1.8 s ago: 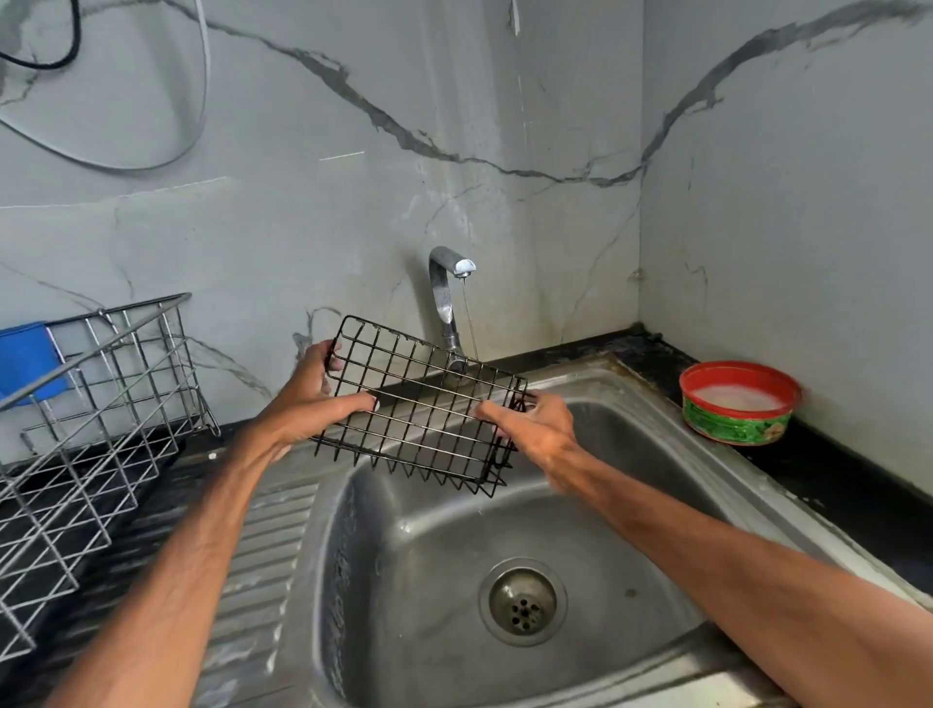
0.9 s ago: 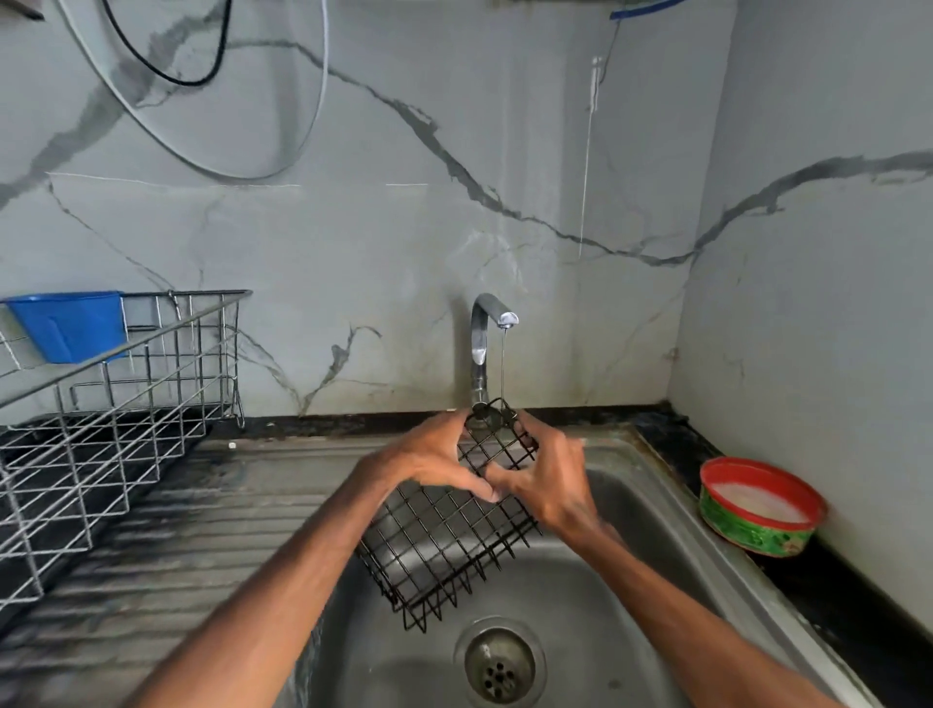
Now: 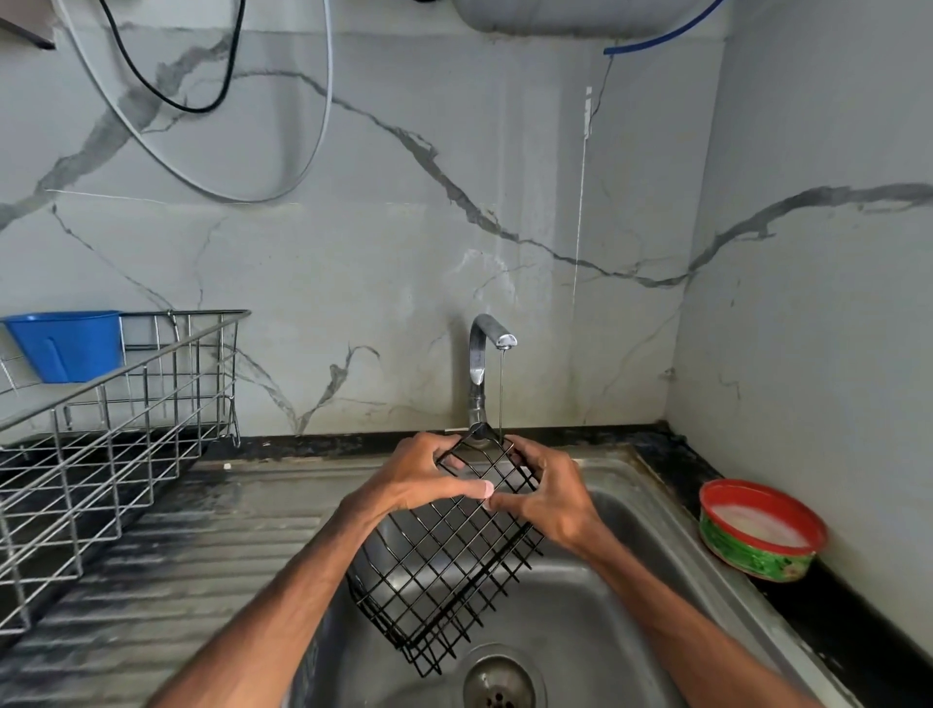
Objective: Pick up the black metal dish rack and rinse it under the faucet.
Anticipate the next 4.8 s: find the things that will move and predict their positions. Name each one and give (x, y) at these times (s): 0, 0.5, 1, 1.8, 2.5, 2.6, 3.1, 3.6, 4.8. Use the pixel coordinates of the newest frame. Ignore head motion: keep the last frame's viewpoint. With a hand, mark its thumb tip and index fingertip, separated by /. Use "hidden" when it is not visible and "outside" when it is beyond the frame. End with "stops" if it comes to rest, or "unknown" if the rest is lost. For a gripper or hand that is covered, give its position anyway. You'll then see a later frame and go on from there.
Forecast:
black wire dish rack: (446, 549) (443, 558) (411, 561) (410, 558) (409, 551) (407, 546) (423, 522) (455, 520) (444, 542)
left hand: (488, 491)/(462, 443) (495, 487)/(451, 466) (484, 489)/(440, 454) (490, 484)/(442, 440) (488, 479)/(435, 447) (487, 479)/(436, 447) (467, 461)/(415, 435) (438, 493)/(405, 441) (427, 508)/(390, 474)
right hand: (483, 509)/(510, 435) (496, 499)/(495, 447) (513, 416)/(475, 430) (533, 415)/(484, 424) (524, 418)/(491, 427) (520, 432)/(497, 439) (490, 463)/(491, 463) (473, 460)/(501, 435) (525, 436)/(494, 442)

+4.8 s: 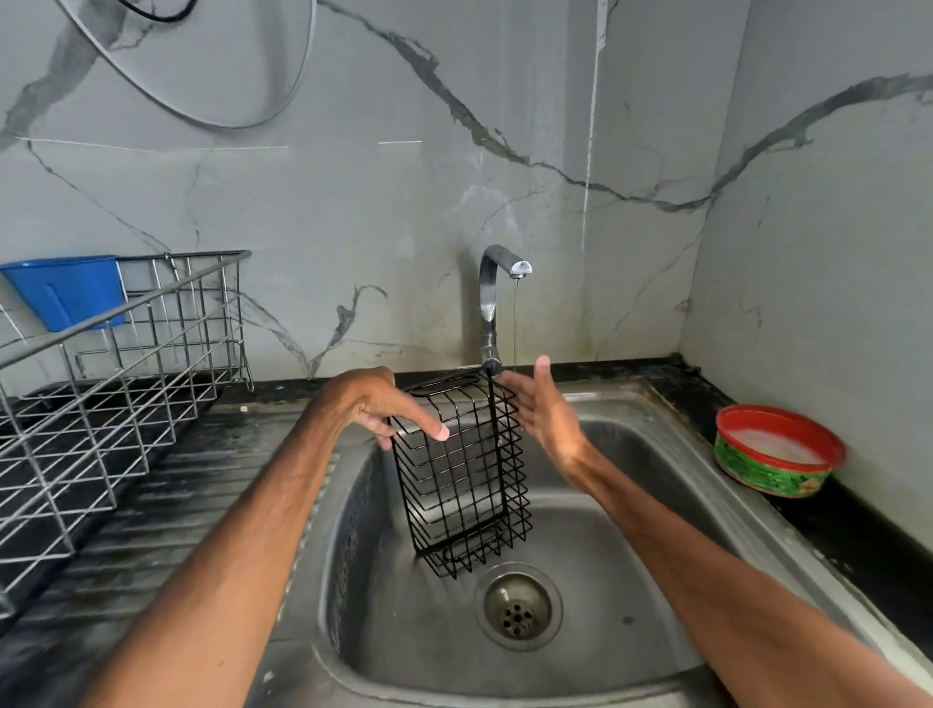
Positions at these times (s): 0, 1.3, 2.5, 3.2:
black wire dish rack: (462, 472) (462, 471) (564, 493) (536, 509)
left hand: (445, 440)/(405, 410) (435, 443)/(395, 404) (463, 433)/(453, 424) (528, 465)/(487, 452)
right hand: (541, 367)/(507, 377) (522, 420)/(523, 455) (527, 405)/(517, 396) (524, 392)/(508, 389)

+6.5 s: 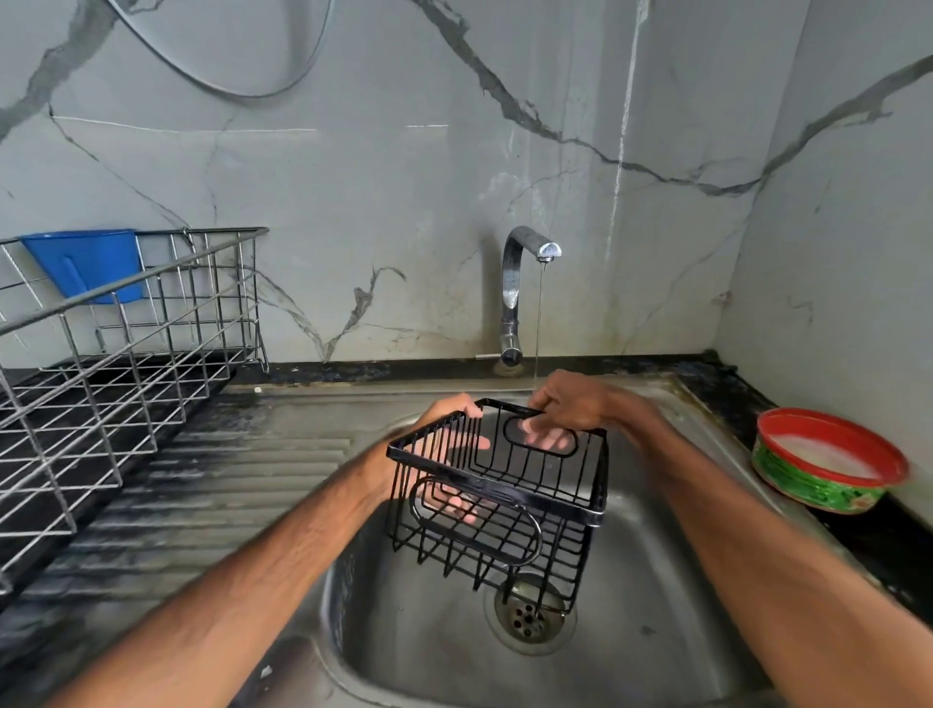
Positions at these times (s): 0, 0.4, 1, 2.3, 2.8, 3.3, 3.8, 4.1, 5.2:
black wire dish rack: (499, 499) (518, 525) (508, 494) (469, 479) (472, 473) (457, 470) (473, 461) (499, 481) (477, 465)
right hand: (527, 426)/(531, 432) (520, 438)/(518, 438) (545, 436)/(544, 424) (532, 431)/(520, 439) (536, 412)/(527, 409) (517, 436)/(513, 441) (521, 460)/(524, 460) (549, 389)/(551, 391) (492, 461)/(496, 402)

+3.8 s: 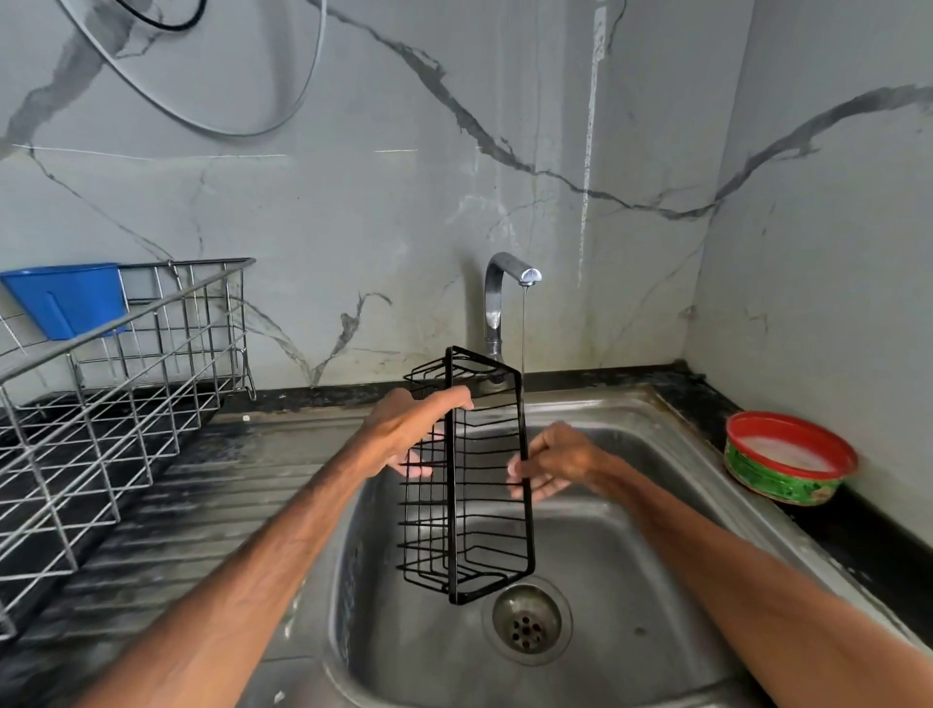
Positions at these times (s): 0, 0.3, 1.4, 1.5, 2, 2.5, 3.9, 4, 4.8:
black wire dish rack: (466, 477) (493, 495) (472, 481) (477, 477) (477, 493) (479, 497) (470, 489) (474, 494) (474, 479)
left hand: (475, 398)/(439, 425) (488, 416)/(476, 425) (471, 398)/(450, 425) (473, 401)/(459, 417) (485, 429)/(460, 419) (473, 425)/(447, 396) (462, 392)/(447, 389) (458, 392)/(443, 392) (466, 393)/(447, 383)
right hand: (512, 473)/(515, 474) (535, 404)/(537, 406) (484, 476)/(485, 418) (488, 455)/(493, 398) (535, 450)/(511, 396) (530, 450)/(504, 398) (493, 437)/(483, 416) (489, 440)/(484, 425) (520, 503)/(505, 440)

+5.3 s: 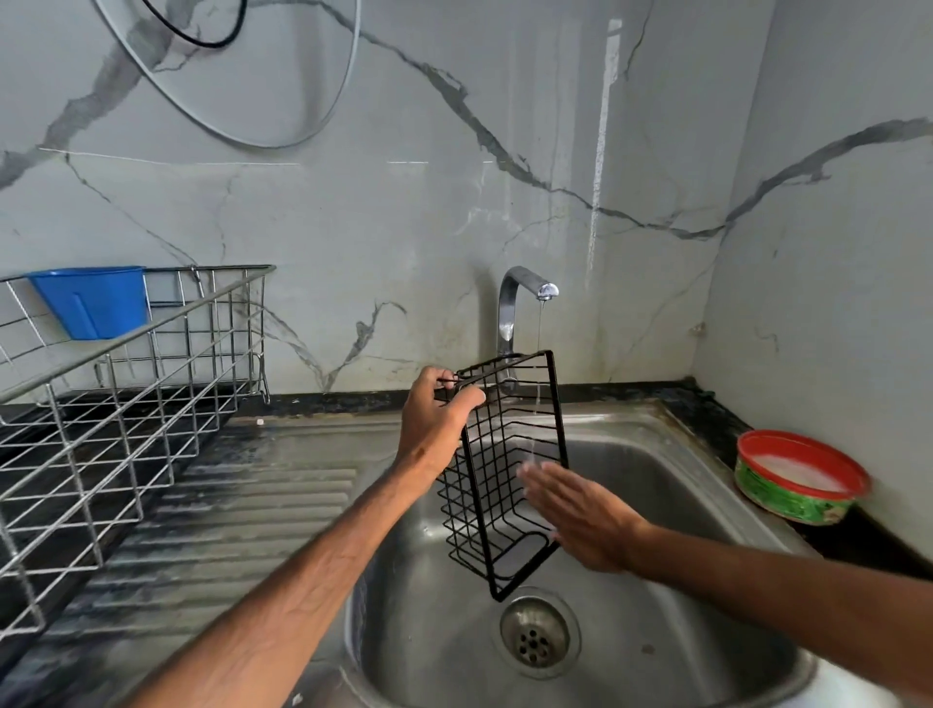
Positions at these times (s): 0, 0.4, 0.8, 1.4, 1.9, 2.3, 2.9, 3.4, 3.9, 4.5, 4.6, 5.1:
black wire dish rack: (501, 470) (487, 484) (487, 476) (498, 495) (533, 514) (537, 505) (564, 494) (578, 479) (582, 483) (592, 472) (594, 471) (601, 464)
left hand: (484, 394)/(466, 389) (483, 405)/(464, 390) (470, 393)/(452, 383) (476, 402)/(458, 400) (506, 418)/(496, 412) (513, 396)/(510, 420) (521, 436)/(523, 448) (529, 434)/(534, 426) (539, 450)/(542, 438) (540, 518)/(540, 457) (540, 514)/(545, 454) (551, 503)/(552, 461)
right hand: (540, 533)/(518, 474) (525, 472)/(515, 403) (538, 522)/(514, 462) (556, 421)/(577, 409) (566, 429)/(557, 432) (586, 432)/(580, 437) (612, 426)/(609, 449) (631, 420)/(625, 433) (630, 415)/(627, 426) (635, 392)/(634, 426) (641, 392)/(637, 421) (635, 362)/(637, 389)

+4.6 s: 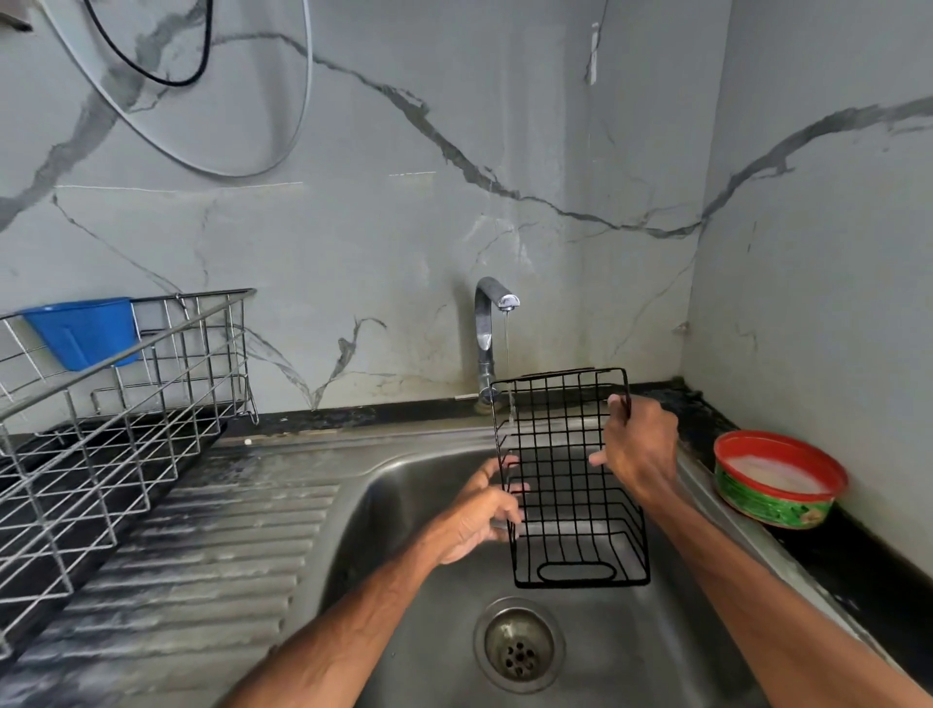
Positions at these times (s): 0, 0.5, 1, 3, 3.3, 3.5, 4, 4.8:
black wire dish rack: (570, 479) (575, 472) (565, 483) hidden (532, 443) (541, 457) stops
left hand: (517, 524)/(523, 463) (526, 513)/(530, 470) (499, 435)/(534, 483) unknown
right hand: (612, 397)/(611, 427) (602, 367)/(607, 394) (578, 389)/(603, 397) unknown

